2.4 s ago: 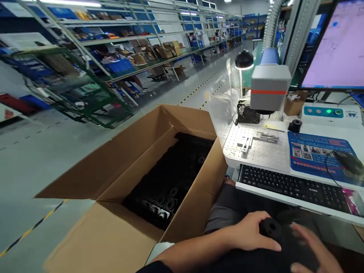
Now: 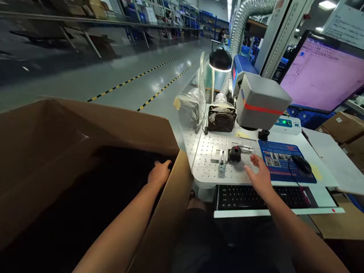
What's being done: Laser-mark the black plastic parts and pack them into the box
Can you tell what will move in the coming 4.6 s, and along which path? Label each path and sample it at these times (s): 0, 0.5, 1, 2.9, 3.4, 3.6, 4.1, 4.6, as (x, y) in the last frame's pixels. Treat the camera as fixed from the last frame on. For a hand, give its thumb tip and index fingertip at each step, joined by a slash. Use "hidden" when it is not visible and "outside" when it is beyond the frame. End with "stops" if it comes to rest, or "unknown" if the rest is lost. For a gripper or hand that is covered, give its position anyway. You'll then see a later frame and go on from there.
black plastic part: (235, 154) (235, 154) (235, 154) outside (334, 271) hidden hidden hidden
black plastic part: hidden (147, 190) (105, 237) hidden hidden hidden (281, 247) (256, 189)
black plastic part: hidden hidden hidden hidden hidden hidden (258, 238) (179, 222)
left hand: (170, 168)/(171, 164) (152, 199)/(142, 194) (129, 234)/(100, 260) unknown
right hand: (246, 168)/(252, 156) (255, 215)/(250, 199) (256, 186)/(253, 175) outside outside/(340, 266) unknown

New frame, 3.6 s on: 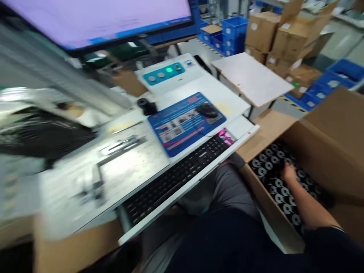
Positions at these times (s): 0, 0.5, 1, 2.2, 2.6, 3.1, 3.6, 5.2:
black plastic part: hidden (166, 248) (85, 230) (88, 179) (88, 178) (81, 181) (81, 181) (286, 171)

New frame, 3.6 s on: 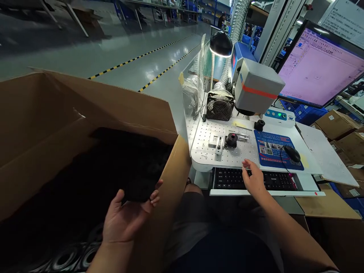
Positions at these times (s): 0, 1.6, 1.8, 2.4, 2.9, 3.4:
black plastic part: (231, 140) (330, 255) (315, 251) hidden hidden hidden
black plastic part: (138, 188) hidden hidden hidden (253, 208) (247, 182)
right hand: (244, 169)/(243, 160) (325, 257)/(329, 251) (314, 260)/(315, 249) (311, 255)/(313, 246) (285, 224)/(289, 205) (240, 188)/(245, 175)

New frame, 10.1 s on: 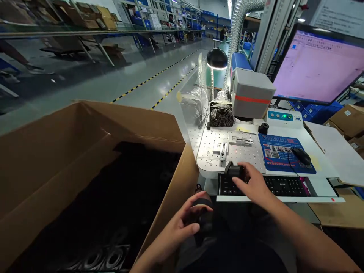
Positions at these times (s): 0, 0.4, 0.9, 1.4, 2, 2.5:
black plastic part: (235, 171) (233, 146) stops
black plastic part: (205, 222) (161, 208) (163, 206) (163, 205) (162, 204) (162, 202)
left hand: (197, 225)/(204, 194) (149, 203)/(162, 193) (150, 201)/(164, 192) (151, 201)/(164, 193) (152, 196)/(167, 192) (155, 200)/(168, 191)
right hand: (235, 179)/(236, 165) (235, 151)/(233, 141) (234, 151)/(241, 138) (236, 152)/(244, 142) (255, 182)/(255, 171) (253, 196)/(250, 182)

